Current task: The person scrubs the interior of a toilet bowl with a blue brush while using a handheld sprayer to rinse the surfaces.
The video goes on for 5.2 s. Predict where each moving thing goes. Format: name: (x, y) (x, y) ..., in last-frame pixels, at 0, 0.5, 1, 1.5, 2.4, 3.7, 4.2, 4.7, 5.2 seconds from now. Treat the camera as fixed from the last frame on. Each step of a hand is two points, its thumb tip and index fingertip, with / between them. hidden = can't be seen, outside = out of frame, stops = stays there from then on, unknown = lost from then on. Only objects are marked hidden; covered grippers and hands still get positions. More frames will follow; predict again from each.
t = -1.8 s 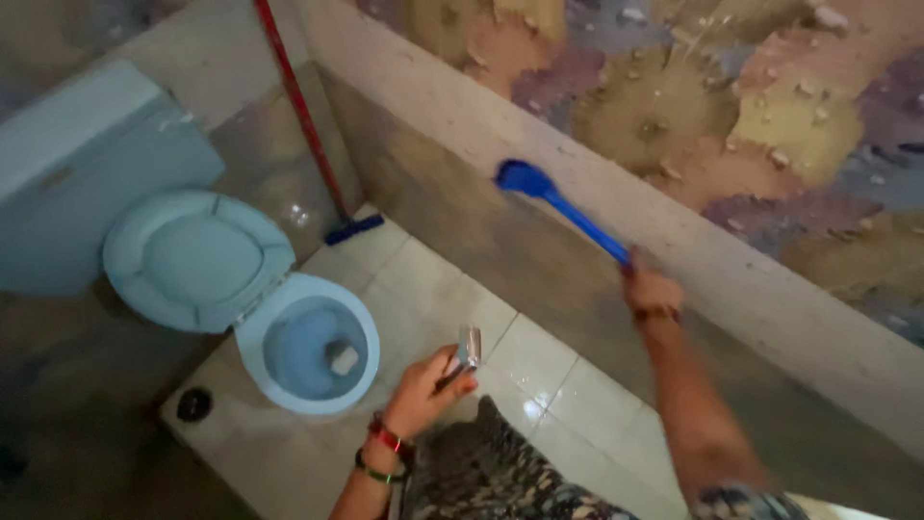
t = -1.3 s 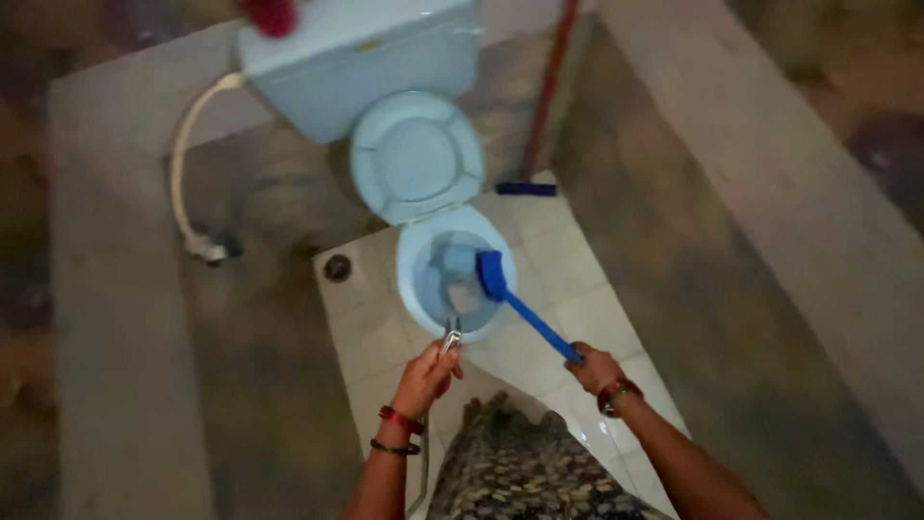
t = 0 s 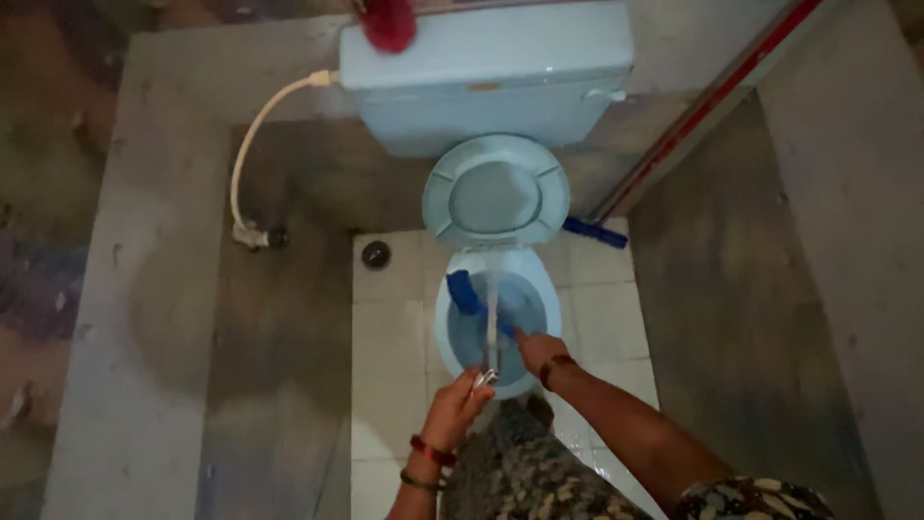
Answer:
blue toilet brush: (484, 309) (545, 296) (574, 285) (607, 302) (557, 368) (569, 316) (595, 324) (588, 372) (561, 389)
chrome handheld sprayer with hose: (487, 376) (506, 363) (535, 364) (554, 383) (494, 469) (489, 393) (530, 414) (506, 485) (456, 490)
left hand: (490, 388)/(487, 372) (508, 375)/(501, 356) (537, 378)/(536, 368) (556, 398)/(552, 389) (492, 486)/(492, 472) (493, 409)/(490, 392) (531, 433)/(529, 416) (506, 504)/(504, 484) (455, 513)/(451, 488)
right hand: (529, 348)/(525, 337) (587, 338)/(582, 321) (611, 330)/(612, 317) (643, 365)/(652, 351) (589, 434)/(598, 420) (603, 370)/(611, 359) (622, 384)/(631, 373) (612, 436)/(622, 425) (585, 447)/(596, 435)

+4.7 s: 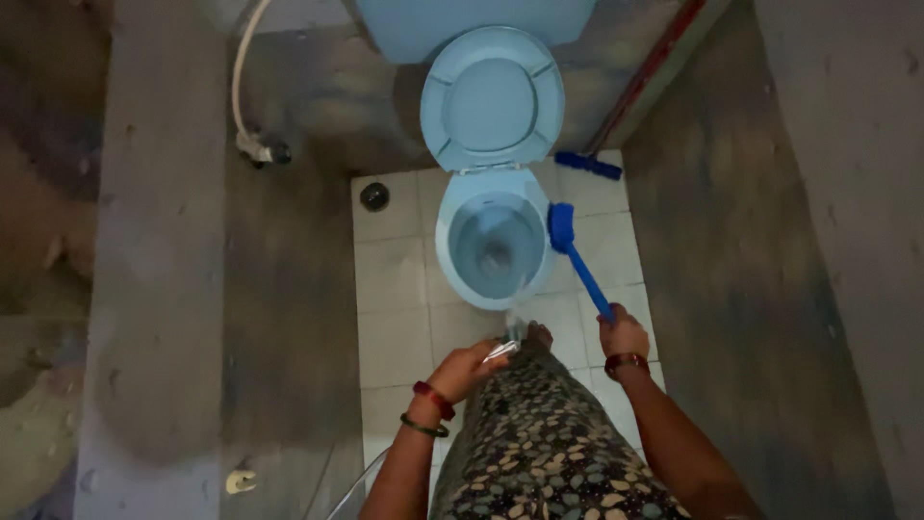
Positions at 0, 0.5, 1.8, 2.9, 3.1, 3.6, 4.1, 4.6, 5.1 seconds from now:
blue toilet brush: (577, 261) (552, 280) (486, 311) (484, 229) (485, 234) (476, 241) (477, 250) (476, 241) (487, 229)
chrome handheld sprayer with hose: (505, 347) (458, 353) (441, 341) (441, 276) (446, 257) (422, 280) (411, 282) (380, 277) (432, 279)
left hand: (506, 360)/(503, 349) (459, 370)/(453, 355) (434, 359)/(430, 335) (445, 284)/(430, 270) (451, 265)/(436, 253) (434, 288)/(415, 278) (429, 288)/(415, 288) (396, 274)/(384, 273) (436, 295)/(427, 277)
right hand: (601, 316)/(610, 308) (576, 329)/(586, 320) (529, 337)/(523, 324) (522, 252)/(523, 243) (523, 259)/(522, 247) (507, 276)/(513, 265) (503, 280)/(508, 275) (511, 278)/(516, 268) (528, 288)/(531, 267)

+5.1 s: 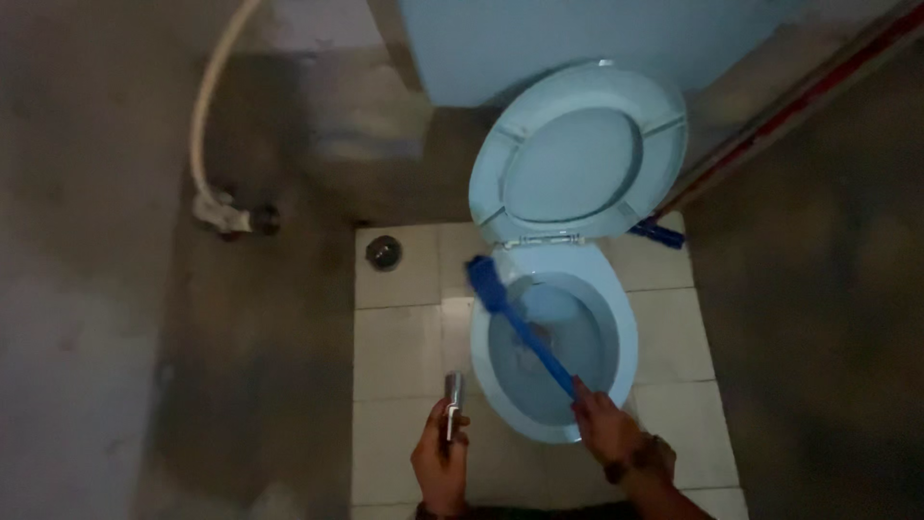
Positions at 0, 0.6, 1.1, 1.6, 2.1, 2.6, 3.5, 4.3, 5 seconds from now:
blue toilet brush: (518, 324) (520, 323) (537, 317) (567, 342) (526, 390) (526, 419) (501, 401) (497, 354) (494, 365)
chrome handheld sprayer with hose: (452, 404) (477, 390) (505, 391) (478, 428) (480, 465) (466, 449) (467, 447) (471, 442) (476, 448)
left hand: (458, 430)/(445, 401) (478, 401)/(466, 383) (517, 422)/(495, 393) (488, 451)/(485, 435) (490, 488)/(482, 464) (466, 473)/(466, 451) (468, 467)/(468, 447) (478, 461)/(476, 445) (477, 468)/(479, 451)
right hand: (574, 409)/(576, 378) (592, 403)/(589, 371) (590, 391)/(591, 363) (615, 394)/(616, 376) (562, 450)/(566, 432) (575, 488)/(574, 451) (552, 453)/(540, 419) (544, 402)/(531, 370) (551, 410)/(535, 381)

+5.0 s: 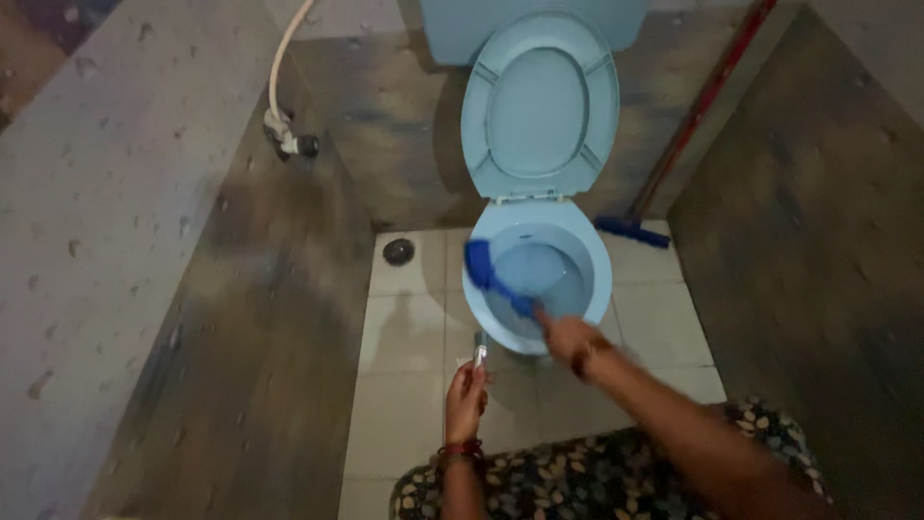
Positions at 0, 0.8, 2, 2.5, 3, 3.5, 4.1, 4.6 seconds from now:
blue toilet brush: (501, 287) (503, 287) (612, 304) (520, 322) (519, 319) (531, 335) (577, 275) (527, 308)
right hand: (555, 331)/(541, 308) (539, 347)/(535, 317) (648, 380)/(642, 344) (558, 393)/(553, 357) (547, 369)/(543, 332) (579, 374)/(571, 353) (638, 287)/(625, 271) (550, 306)/(553, 316)

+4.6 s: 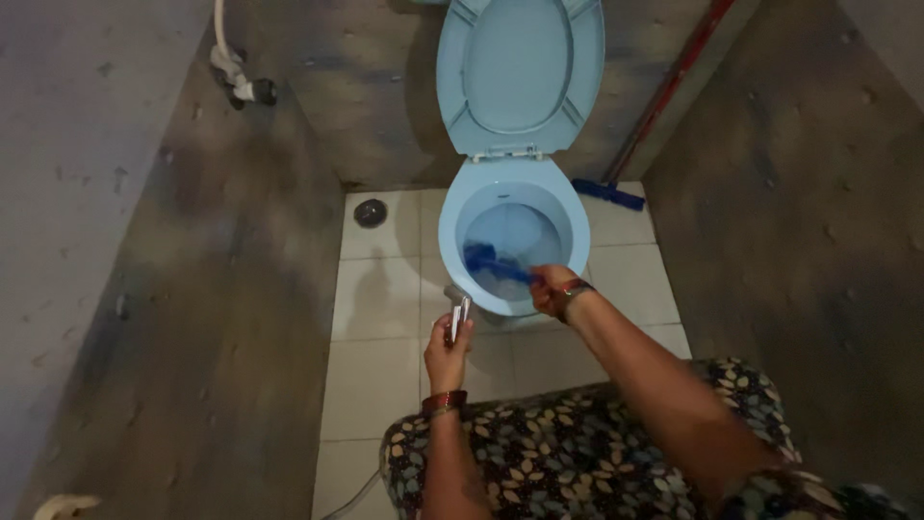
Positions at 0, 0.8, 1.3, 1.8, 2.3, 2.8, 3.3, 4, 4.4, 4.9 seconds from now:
blue toilet brush: (504, 269) (504, 264) (495, 245) (519, 293) (495, 233) (516, 267) (491, 246) (485, 248) (500, 290) (499, 279)
right hand: (527, 266)/(530, 277) (557, 310)/(548, 293) (527, 288)/(526, 274) (608, 348)/(577, 316) (530, 267)/(523, 249) (586, 309)/(564, 283) (551, 279)/(533, 260) (535, 289)/(518, 263) (572, 383)/(543, 318) (562, 332)/(542, 299)

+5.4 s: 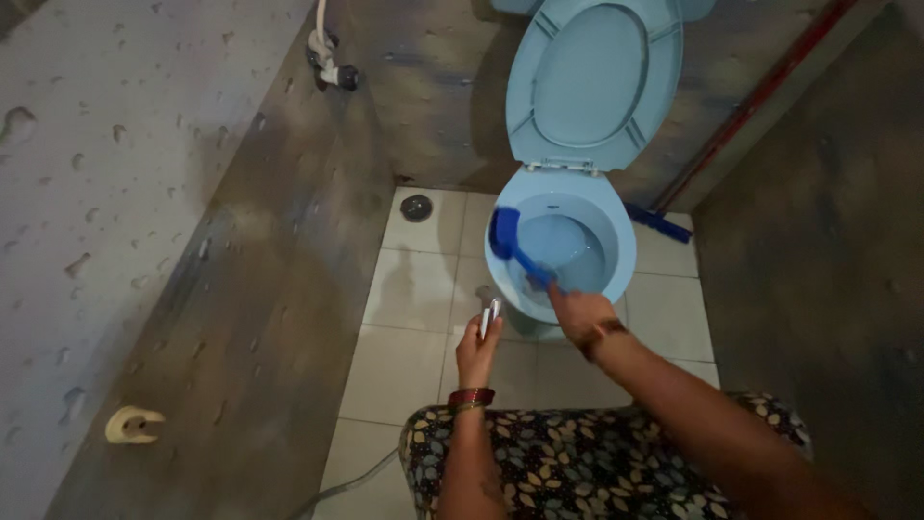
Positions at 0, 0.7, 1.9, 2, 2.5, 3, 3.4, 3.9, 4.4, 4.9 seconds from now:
blue toilet brush: (523, 259) (535, 278) (540, 290) (550, 279) (535, 285) (527, 296) (532, 292) (524, 280) (520, 258) (511, 251)
right hand: (572, 310)/(558, 281) (603, 333)/(580, 301) (609, 341)/(592, 312) (610, 342)/(596, 304) (595, 351)/(580, 315) (589, 360)/(569, 327) (586, 354)/(569, 322) (577, 336)/(562, 304) (565, 327)/(552, 285) (558, 309)/(538, 271)

